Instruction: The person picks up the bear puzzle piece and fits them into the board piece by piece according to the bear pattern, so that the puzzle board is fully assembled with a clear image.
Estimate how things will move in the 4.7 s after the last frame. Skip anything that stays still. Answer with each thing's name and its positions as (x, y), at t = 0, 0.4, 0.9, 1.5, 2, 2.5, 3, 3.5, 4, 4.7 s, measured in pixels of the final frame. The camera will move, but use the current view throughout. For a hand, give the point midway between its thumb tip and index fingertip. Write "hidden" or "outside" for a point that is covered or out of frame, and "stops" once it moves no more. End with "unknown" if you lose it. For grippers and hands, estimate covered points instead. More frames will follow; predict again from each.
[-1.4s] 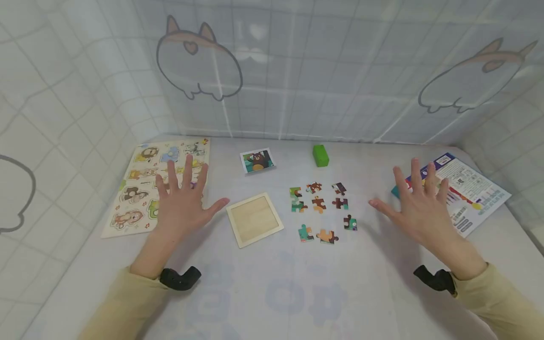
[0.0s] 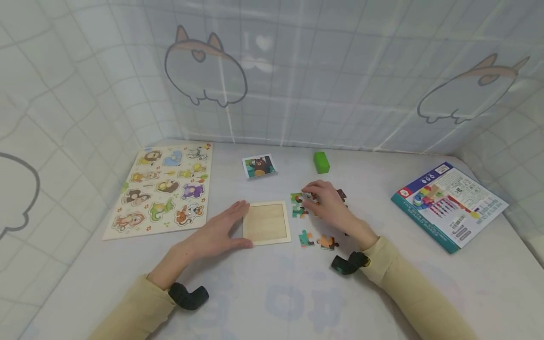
lime green corner puzzle piece: (296, 197) (296, 198) (296, 197) (286, 198) (266, 206) (258, 209) stops
right hand: (295, 198) (292, 199) (294, 199) (284, 201) (264, 207) (256, 211) stops

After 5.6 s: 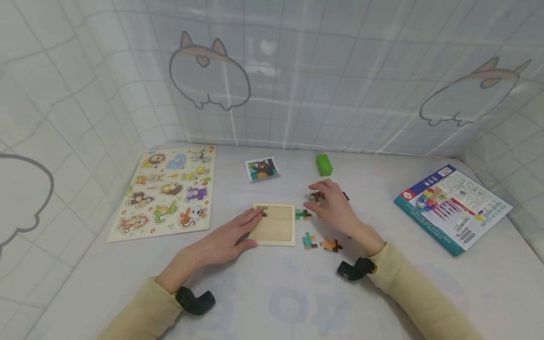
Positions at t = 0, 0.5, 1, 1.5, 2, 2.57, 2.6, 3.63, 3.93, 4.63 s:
brown bear-face puzzle piece: (317, 196) (318, 195) (318, 197) (318, 197) (318, 197) (319, 196) (319, 196) (308, 201) (298, 204) (278, 208)
right hand: (299, 197) (314, 195) (314, 197) (315, 199) (316, 198) (316, 197) (316, 197) (305, 204) (293, 206) (274, 209)

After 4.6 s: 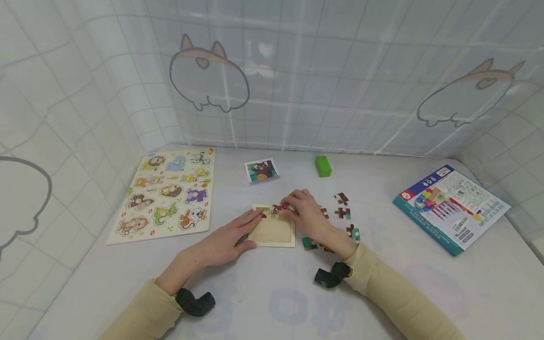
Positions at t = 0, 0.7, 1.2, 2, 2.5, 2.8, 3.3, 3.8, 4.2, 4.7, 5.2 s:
right hand: (273, 210) (269, 212) (268, 215) (267, 215) (267, 215) (270, 212) (271, 212) (270, 212) (282, 206) (316, 204) (335, 195)

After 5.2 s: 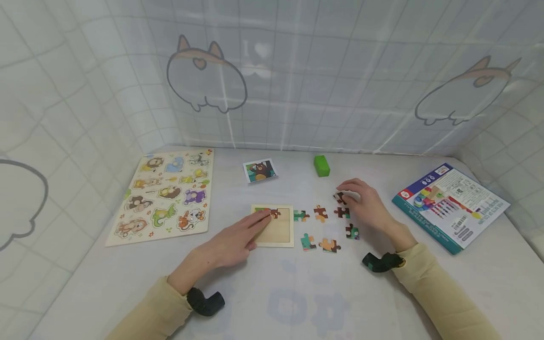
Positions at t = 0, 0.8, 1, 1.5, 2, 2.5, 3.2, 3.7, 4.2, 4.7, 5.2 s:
dark brown corner puzzle piece: (339, 197) (340, 197) (340, 197) (339, 198) (339, 197) (338, 194) (332, 197) (309, 201) (292, 204) (286, 207) (285, 211)
right hand: (334, 195) (335, 197) (334, 197) (334, 199) (335, 199) (334, 195) (327, 197) (305, 204) (286, 205) (280, 209) (279, 211)

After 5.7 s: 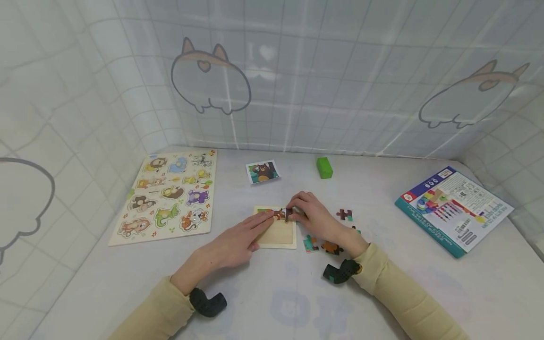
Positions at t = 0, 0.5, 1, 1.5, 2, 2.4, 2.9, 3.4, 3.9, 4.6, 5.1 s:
right hand: (281, 214) (280, 216) (280, 216) (280, 216) (280, 216) (281, 215) (299, 206) (299, 219) stops

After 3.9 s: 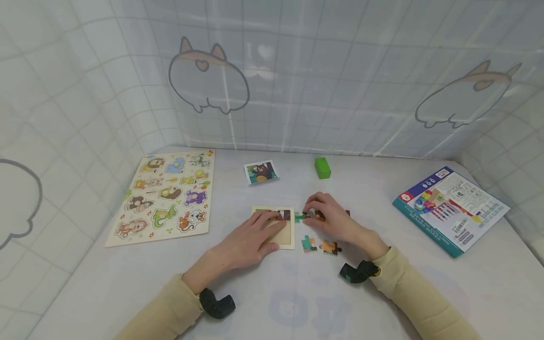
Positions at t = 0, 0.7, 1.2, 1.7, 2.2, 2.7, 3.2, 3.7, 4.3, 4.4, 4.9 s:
teal and green edge puzzle piece: (302, 216) (302, 216) (302, 215) (302, 213) (298, 211) (277, 214) (267, 220) stops
left hand: (275, 236) (274, 235) (260, 232) (249, 233) (252, 233) stops
right hand: (297, 220) (297, 219) (298, 218) (299, 215) (294, 215) (275, 218) (262, 222) (260, 225) (260, 226) (260, 227) (266, 218)

